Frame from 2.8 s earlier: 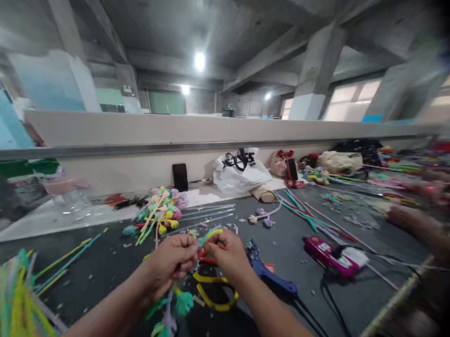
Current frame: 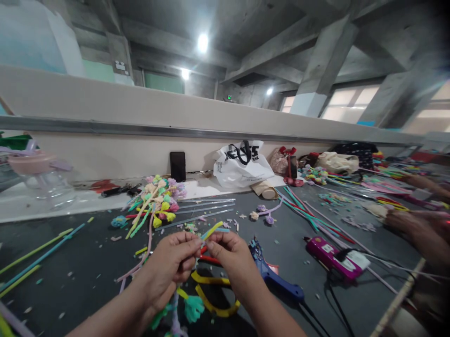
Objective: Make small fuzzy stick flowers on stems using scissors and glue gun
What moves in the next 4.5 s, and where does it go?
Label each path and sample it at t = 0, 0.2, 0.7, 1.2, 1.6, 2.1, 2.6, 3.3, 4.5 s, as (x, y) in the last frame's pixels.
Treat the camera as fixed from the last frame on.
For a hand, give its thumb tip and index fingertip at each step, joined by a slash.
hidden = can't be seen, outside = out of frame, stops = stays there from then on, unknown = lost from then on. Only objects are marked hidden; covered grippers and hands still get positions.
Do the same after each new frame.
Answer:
multicolored fuzzy stick flower bunch: (193, 255) (194, 253) (193, 256) (195, 257) (198, 261) (197, 258) (201, 261) stops
left hand: (206, 240)/(199, 249) (205, 240)/(199, 249) (203, 243)/(197, 253) (205, 243)/(201, 252) (207, 243)/(204, 256) (209, 244)/(202, 259) (212, 249)/(203, 267) (210, 244)/(205, 255) (212, 254)/(203, 264)
right hand: (206, 243)/(209, 245) (205, 245)/(209, 247) (221, 232)/(219, 232) (213, 241)/(215, 238) (213, 241)/(213, 239) (209, 248)/(209, 241) (211, 248)/(214, 236) (209, 240)/(210, 245) (211, 247)/(210, 249)

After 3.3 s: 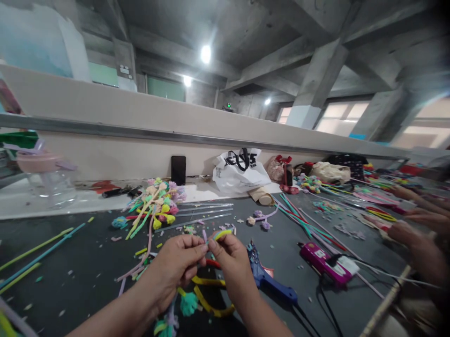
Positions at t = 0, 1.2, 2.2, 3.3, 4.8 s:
multicolored fuzzy stick flower bunch: (200, 257) (201, 258) (200, 261) (187, 270) (198, 253)
left hand: (210, 243)/(205, 254) (212, 253)/(203, 262) (212, 246)/(207, 258) (209, 261)/(199, 270) (208, 243)/(202, 260)
right hand: (209, 241)/(209, 245) (211, 246)/(210, 248) (214, 239)/(212, 246) (215, 254)/(207, 262) (215, 241)/(213, 241)

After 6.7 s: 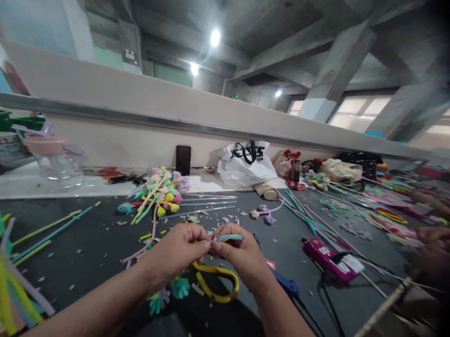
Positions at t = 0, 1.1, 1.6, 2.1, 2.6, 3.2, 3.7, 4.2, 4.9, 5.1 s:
multicolored fuzzy stick flower bunch: (199, 253) (197, 254) (193, 245) (194, 245) (201, 241) (221, 248) (228, 252) (193, 283) (223, 255) (223, 256)
left hand: (211, 245)/(208, 254) (213, 241)/(206, 254) (210, 234)/(206, 242) (212, 233)/(205, 243) (212, 227)/(207, 238) (205, 223)/(210, 207) (204, 248)/(207, 255) (194, 265)/(191, 277) (213, 246)/(210, 265) (212, 239)/(212, 241)
right hand: (212, 246)/(219, 244) (216, 241)/(220, 242) (221, 230)/(221, 229) (226, 225)/(226, 223) (214, 232)/(207, 233) (226, 230)/(224, 235) (223, 234)/(225, 243) (195, 282)/(203, 298) (220, 244)/(218, 253) (217, 234)/(220, 247)

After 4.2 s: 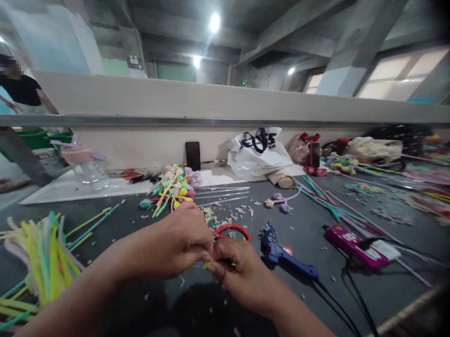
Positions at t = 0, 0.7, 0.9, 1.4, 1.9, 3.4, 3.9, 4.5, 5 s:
multicolored fuzzy stick flower bunch: (209, 265) (236, 241) (236, 241) (231, 252) (229, 240) (215, 232) (213, 235) (227, 203) (213, 194)
left hand: (208, 249)/(207, 260) (225, 233)/(224, 250) (224, 226)/(225, 228) (228, 225)/(224, 231) (224, 228)/(222, 233) (220, 214)/(219, 225) (211, 218)/(213, 226) (216, 207)/(213, 222) (221, 203)/(218, 213)
right hand: (211, 264)/(219, 278) (232, 231)/(231, 240) (228, 222)/(233, 234) (228, 231)/(217, 242) (226, 231)/(221, 245) (217, 215)/(217, 213) (218, 214)/(220, 218) (244, 202)/(242, 201) (223, 222)/(210, 215)

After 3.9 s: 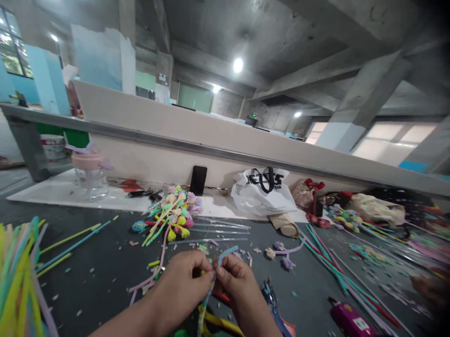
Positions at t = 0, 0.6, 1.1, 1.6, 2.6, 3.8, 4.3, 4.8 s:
multicolored fuzzy stick flower bunch: (207, 298) (230, 262) (218, 251) (202, 245) (207, 246) (208, 248) (215, 251) (217, 246)
left hand: (208, 272)/(208, 284) (219, 268)/(211, 285) (226, 268)/(220, 277) (217, 259)/(214, 264) (216, 264)/(212, 275) (216, 270)/(210, 277) (212, 279)/(204, 287) (221, 277)/(215, 285)
right hand: (217, 271)/(217, 273) (249, 265)/(247, 263) (223, 289)/(213, 288) (219, 272)/(217, 276) (215, 269)/(212, 280) (218, 276)/(214, 290) (221, 299)/(217, 305) (215, 282)/(209, 303)

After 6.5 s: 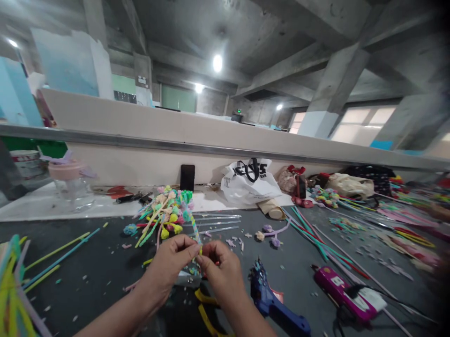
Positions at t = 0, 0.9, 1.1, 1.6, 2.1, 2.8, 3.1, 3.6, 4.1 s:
multicolored fuzzy stick flower bunch: (196, 233) (204, 243) (203, 244) (203, 245) (197, 231) (200, 250) (196, 241) (197, 236) (192, 232)
left hand: (202, 245)/(198, 255) (202, 254)/(198, 261) (202, 258)/(194, 262) (202, 258)/(196, 267) (200, 249)/(199, 261) (201, 264)/(192, 269) (200, 258)/(199, 260) (202, 250)/(195, 261) (198, 245)/(187, 256)
right hand: (198, 256)/(204, 261) (201, 263)/(200, 272) (199, 269)/(198, 277) (201, 269)/(200, 276) (202, 255)/(200, 267) (204, 283)/(201, 293) (203, 272)/(196, 283) (196, 263)/(188, 273) (191, 257)/(186, 272)

